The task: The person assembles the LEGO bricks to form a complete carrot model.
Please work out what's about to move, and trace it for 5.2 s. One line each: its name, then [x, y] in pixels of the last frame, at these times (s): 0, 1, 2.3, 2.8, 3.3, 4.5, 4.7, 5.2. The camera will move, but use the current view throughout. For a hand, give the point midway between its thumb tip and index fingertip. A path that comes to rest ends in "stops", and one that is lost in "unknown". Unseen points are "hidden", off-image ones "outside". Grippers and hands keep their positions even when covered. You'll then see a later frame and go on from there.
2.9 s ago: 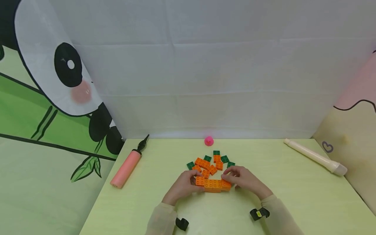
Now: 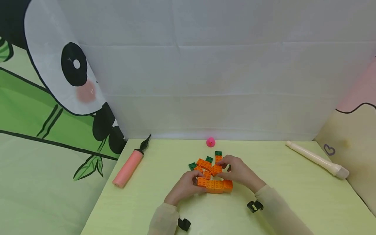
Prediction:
small orange LEGO brick: [217, 169] [211, 181] [211, 181] hidden hidden hidden hidden hidden
small orange LEGO brick: [219, 159] [219, 159] [219, 159] [219, 159] [219, 159] [218, 165] [218, 165] [218, 169]
right hand: [211, 171] [204, 182] [203, 183] [205, 170] [213, 159] [211, 166] [211, 166] [211, 170]

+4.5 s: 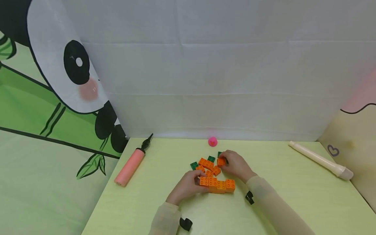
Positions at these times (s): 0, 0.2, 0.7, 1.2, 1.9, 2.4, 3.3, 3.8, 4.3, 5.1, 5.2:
small orange LEGO brick: [221, 162] [222, 161] [222, 165] [221, 176] [222, 182] [222, 182] [222, 183] hidden hidden hidden hidden
right hand: [214, 163] [214, 163] [215, 166] [215, 177] [215, 183] [216, 183] [214, 184] [211, 180] [210, 166] [211, 172] [211, 172]

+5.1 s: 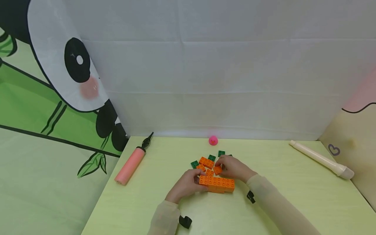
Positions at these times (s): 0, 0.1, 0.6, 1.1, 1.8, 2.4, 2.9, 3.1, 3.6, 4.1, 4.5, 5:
small orange LEGO brick: [217, 170] [218, 170] [218, 167] [211, 172] [209, 177] stops
right hand: [212, 171] [212, 171] [211, 168] [205, 174] [203, 179] [203, 178] [202, 178] [203, 179] [203, 180] stops

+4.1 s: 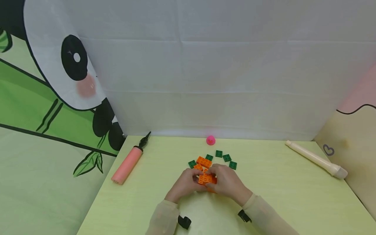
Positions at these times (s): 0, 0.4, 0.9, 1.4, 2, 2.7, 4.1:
small orange LEGO brick: [207, 172] [207, 172] [207, 172] [207, 172] [207, 171] [211, 171] [212, 179]
right hand: [201, 180] [201, 180] [199, 181] [202, 168] [201, 171] [204, 172] [206, 180]

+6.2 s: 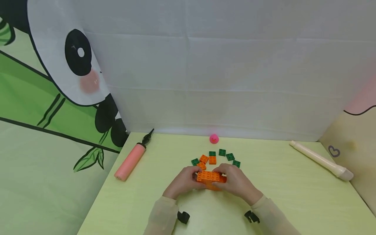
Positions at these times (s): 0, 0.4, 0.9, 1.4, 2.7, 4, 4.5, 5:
small orange LEGO brick: [213, 160] [213, 160] [213, 160] [211, 162] [213, 165] [219, 183] stops
right hand: [207, 178] [207, 178] [207, 166] [208, 161] [206, 165] [212, 184] stops

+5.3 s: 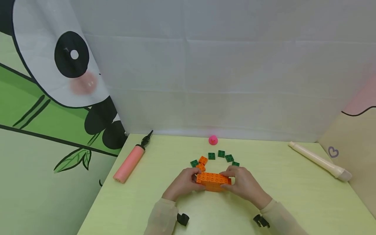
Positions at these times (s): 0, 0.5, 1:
right hand: [215, 180] [214, 181] [206, 165]

